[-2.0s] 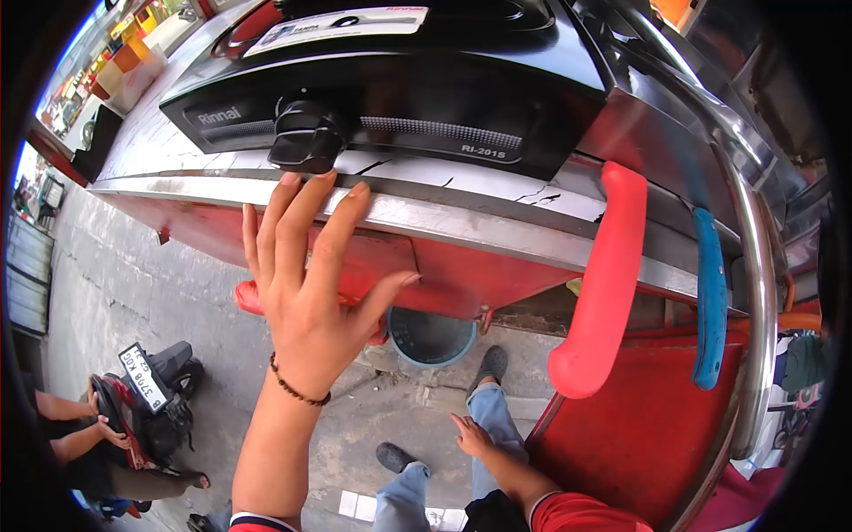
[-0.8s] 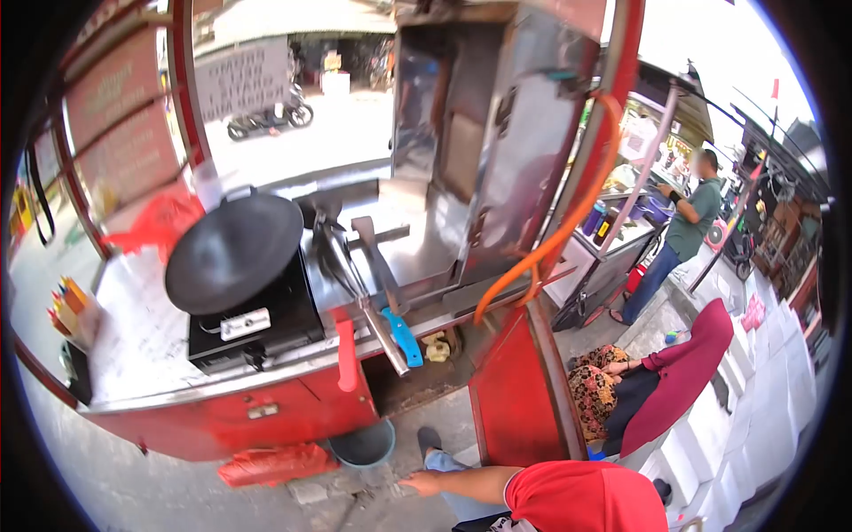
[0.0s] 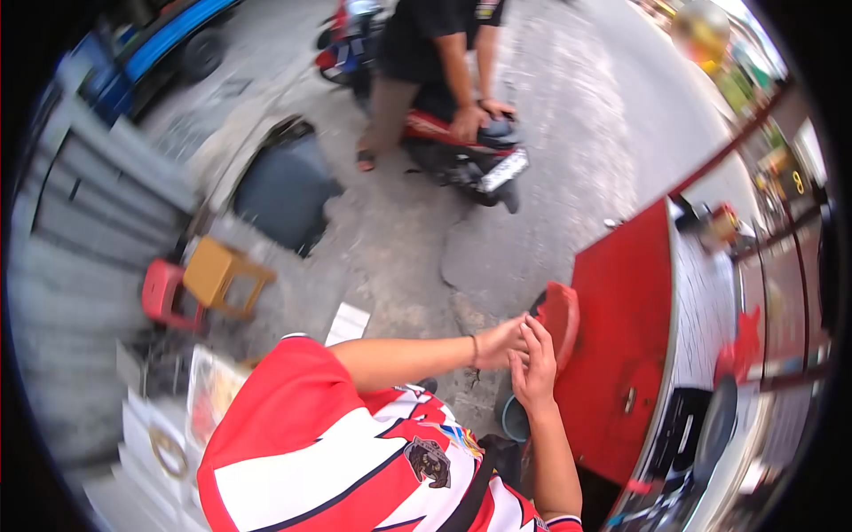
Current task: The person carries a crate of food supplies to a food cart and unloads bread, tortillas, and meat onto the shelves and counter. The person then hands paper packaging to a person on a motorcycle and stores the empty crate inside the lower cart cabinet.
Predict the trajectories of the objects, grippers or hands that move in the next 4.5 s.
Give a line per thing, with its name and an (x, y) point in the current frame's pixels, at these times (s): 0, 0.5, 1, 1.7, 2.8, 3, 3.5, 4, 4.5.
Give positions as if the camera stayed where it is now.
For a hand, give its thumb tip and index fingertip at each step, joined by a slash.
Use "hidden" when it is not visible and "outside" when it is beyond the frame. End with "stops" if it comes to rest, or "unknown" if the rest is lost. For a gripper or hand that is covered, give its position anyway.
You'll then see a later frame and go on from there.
white plastic crate: (216, 399) (216, 399) (208, 418) (237, 406) (340, 368) (423, 373) (620, 366) (647, 358) (658, 360)
white mesh crate lid: (217, 395) (217, 395) (215, 412) (246, 402) (349, 362) (428, 362) (624, 363) (644, 362) (659, 354)
clear bag of four buns: hidden (231, 396) (231, 396) (244, 389) (368, 400) (434, 411) (614, 424) (637, 399) (649, 401)
clear bag of three buns: hidden (227, 442) (227, 442) (226, 440) (298, 356) (367, 349) (629, 300) (671, 297) (683, 299)
knotted red plastic bag: hidden (203, 413) (203, 413) (200, 412) (340, 336) (426, 335) (691, 335) (707, 339) (714, 343)
bag of orange-red sauce: hidden hidden hidden hidden hidden hidden (588, 339) (634, 317) hidden
left hand: (520, 313)/(537, 334) (408, 404)/(414, 373) (199, 415)/(185, 413) (205, 445)/(216, 448) (296, 299)/(292, 303) (379, 276)/(368, 279) (669, 255)/(646, 252) (705, 282)/(690, 272) (697, 267)/(689, 263)
right hand: (508, 353)/(519, 326) (375, 334)/(348, 325) (228, 349)/(236, 337) (227, 368)/(237, 362) (397, 427)/(398, 425) (467, 460)/(464, 457) (627, 498)/(622, 488) (653, 460)/(647, 453) (665, 449)/(670, 463)

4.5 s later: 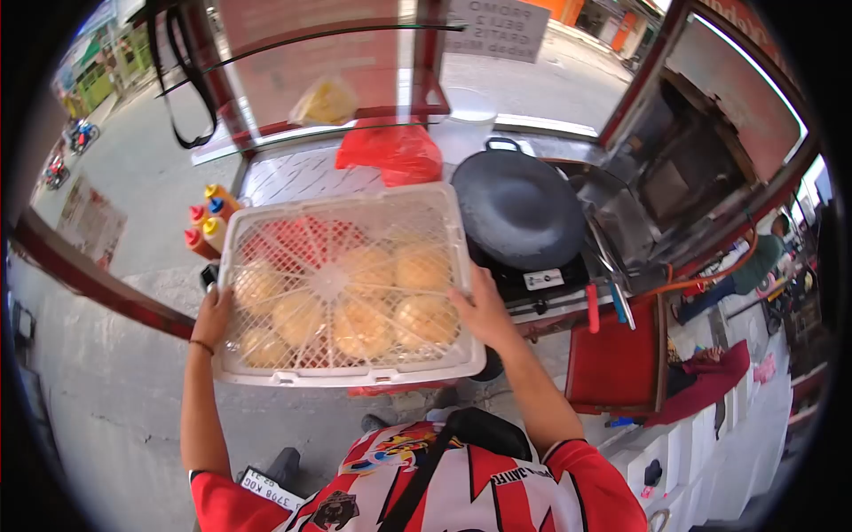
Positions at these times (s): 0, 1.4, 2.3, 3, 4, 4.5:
white mesh crate lid: (333, 282) (597, 203) (590, 205) stops
clear bag of four buns: (394, 297) (482, 257) (388, 297) (392, 291) hidden hidden
left hand: (225, 287)/(225, 292) (536, 88)/(529, 84) (311, 290)/(303, 293) (365, 280)/(332, 253) (193, 297)/(192, 288) (220, 311)/(217, 316)
right hand: (454, 287)/(466, 259) (671, 268)/(669, 254) (582, 257)/(591, 232) (473, 336)/(471, 322) (496, 288)/(512, 257) (437, 312)/(430, 288)

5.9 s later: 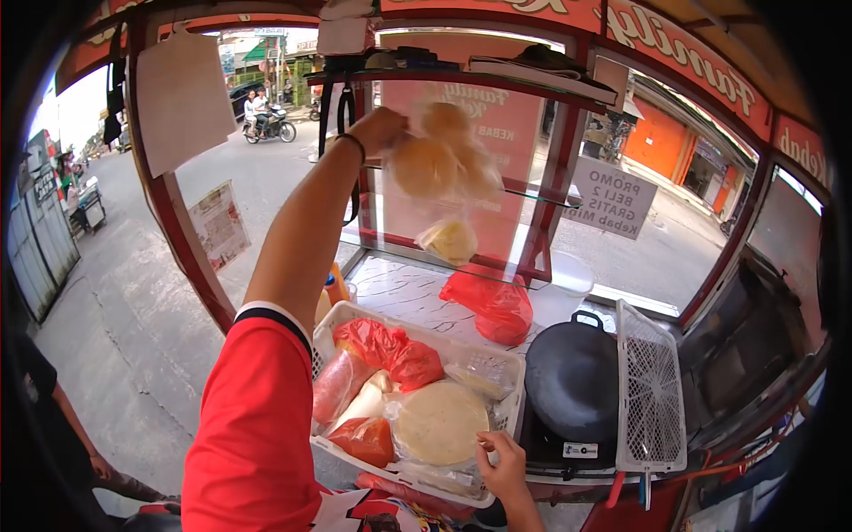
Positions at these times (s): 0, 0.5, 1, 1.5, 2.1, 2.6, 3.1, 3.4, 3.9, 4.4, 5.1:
clear bag of three buns: (443, 157) (368, 136) hidden hidden hidden hidden hidden hidden (362, 138) stops
small tortilla pack: (479, 378) (479, 378) (479, 378) (465, 376) (473, 379) (467, 369) (464, 373) (470, 357) (467, 388) (460, 402) (561, 177)
medium tortilla pack: (437, 476) (437, 476) (437, 476) (437, 476) (452, 479) (471, 475) (415, 440) (344, 393) (443, 379) (430, 390) (561, 171)
left hand: (408, 127)/(410, 132) (345, 120)/(353, 119) (322, 396)/(321, 388) (323, 404)/(323, 398) (429, 482)/(439, 472) (443, 480)/(447, 469) (383, 438)/(392, 419) (324, 374)/(324, 359) (425, 414)/(449, 391) (410, 388)/(413, 375) (284, 403)/(273, 384)
right hand: (479, 447)/(480, 436) (479, 445)/(480, 433) (468, 449)/(468, 435) (477, 388)/(478, 366) (474, 383)/(480, 370) (475, 385)/(479, 369) (469, 379)/(479, 377) (487, 353)/(496, 349) (484, 389)/(477, 374) (495, 379)/(467, 366) (601, 156)/(594, 164)

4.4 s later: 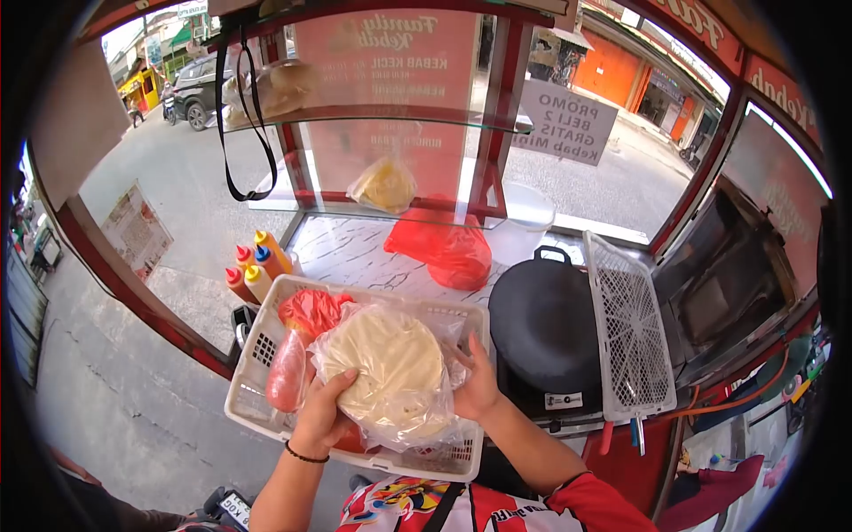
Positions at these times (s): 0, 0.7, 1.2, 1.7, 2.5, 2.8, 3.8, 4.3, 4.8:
small tortilla pack: (419, 372) (504, 101) (513, 103) stops
medium tortilla pack: (383, 366) (504, 94) (514, 97) stops
knotted red plastic bag: (314, 311) (314, 311) (314, 311) (324, 322) (551, 271) (535, 314) (547, 321) stops
bag of orange-red sauce: (349, 436) (349, 436) (349, 436) (349, 436) (349, 436) (349, 436) (330, 258) (326, 271) (326, 271)
left hand: (356, 372)/(360, 352) (239, 406)/(224, 388) (275, 401)/(270, 391) (284, 397)/(279, 392) (293, 400)/(290, 391) (302, 403)/(294, 388) (307, 205)/(305, 204) (330, 296)/(328, 294) (334, 344)/(330, 347)
right hand: (452, 347)/(419, 333) (552, 74)/(544, 84) (437, 228)/(437, 206) (349, 327)/(341, 304) (580, 258)/(574, 241) (543, 348)/(544, 325) (457, 373)/(458, 357) (430, 383)/(428, 370) (416, 369)/(416, 361)

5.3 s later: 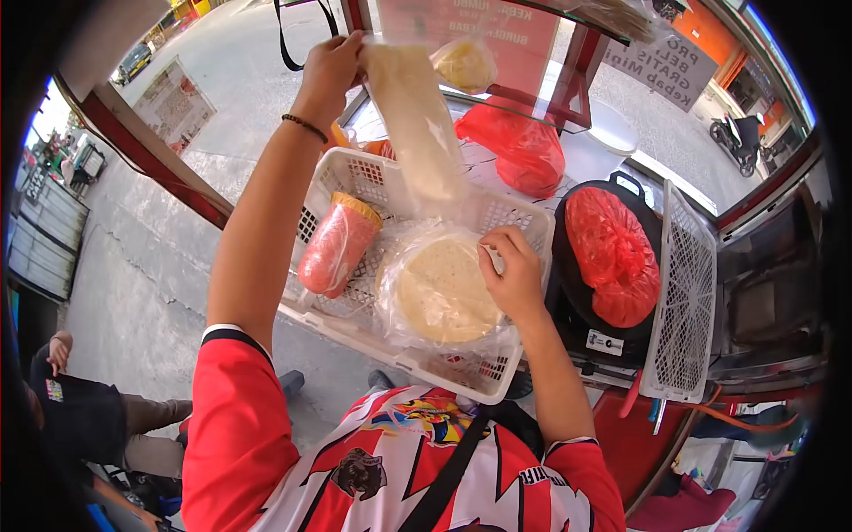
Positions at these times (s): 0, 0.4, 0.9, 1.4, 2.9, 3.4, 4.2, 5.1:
bag of white mayonnaise: (415, 122) (425, 155) stops
large tortilla pack: (447, 289) (447, 289) (448, 293) (439, 297) (441, 248) outside hidden hidden
left hand: (362, 44)/(368, 56) (330, 145)/(334, 153) (323, 276)/(316, 279) (317, 275)/(310, 275) (386, 254)/(401, 228) outside (277, 254)/(269, 216) (302, 281)/(295, 265)
right hand: (484, 251)/(487, 244) (476, 259)/(479, 248) (414, 291)/(406, 254) (417, 301)/(407, 264) (512, 201)/(495, 187) (667, 323)/(658, 291) (469, 286)/(466, 256) (389, 271)/(394, 264)

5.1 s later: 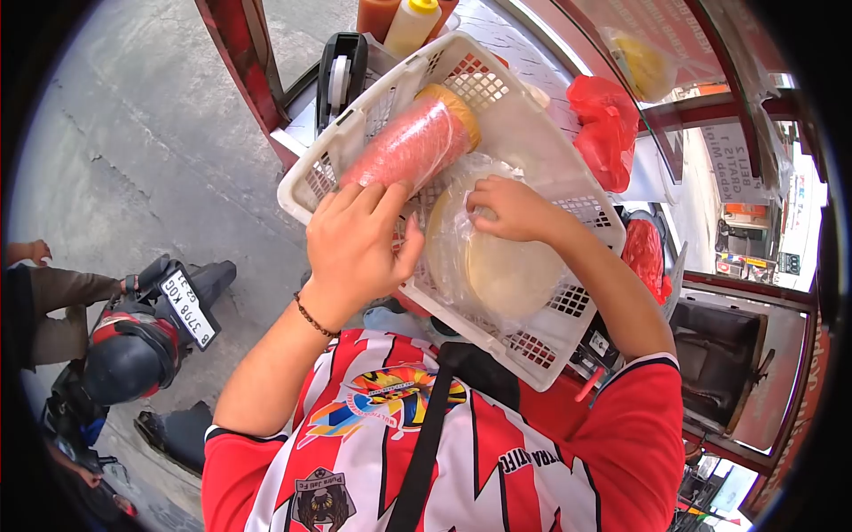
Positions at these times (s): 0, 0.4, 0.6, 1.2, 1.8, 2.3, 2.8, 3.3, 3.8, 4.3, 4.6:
large tortilla pack: (506, 259) (508, 259) (516, 270) (532, 290) (590, 246) (634, 250) (606, 258) (581, 266) (699, 233) (686, 131) (717, 180)
large tortilla pack with label: hidden hidden (479, 233) (479, 233) (478, 245) (490, 241) (539, 240) (558, 261) (689, 233) (678, 134) (711, 183)
left hand: (405, 221)/(403, 192) (405, 219)/(400, 193) (400, 220)/(395, 190) (403, 218)/(401, 190) (484, 231)/(471, 206) (491, 213)/(477, 221) (570, 217)/(567, 202) (530, 222)/(541, 213) (699, 191)/(701, 194) (685, 108)/(671, 99) (645, 211)/(627, 190)
right hand: (477, 222)/(477, 212) (467, 226)/(477, 212) (510, 258)/(509, 223) (573, 278)/(546, 253) (641, 289)/(631, 264) (642, 309)/(638, 278) (645, 307)/(631, 278) (632, 303)/(624, 272) (730, 262)/(718, 237) (723, 365)/(732, 344) (644, 366)/(662, 347)

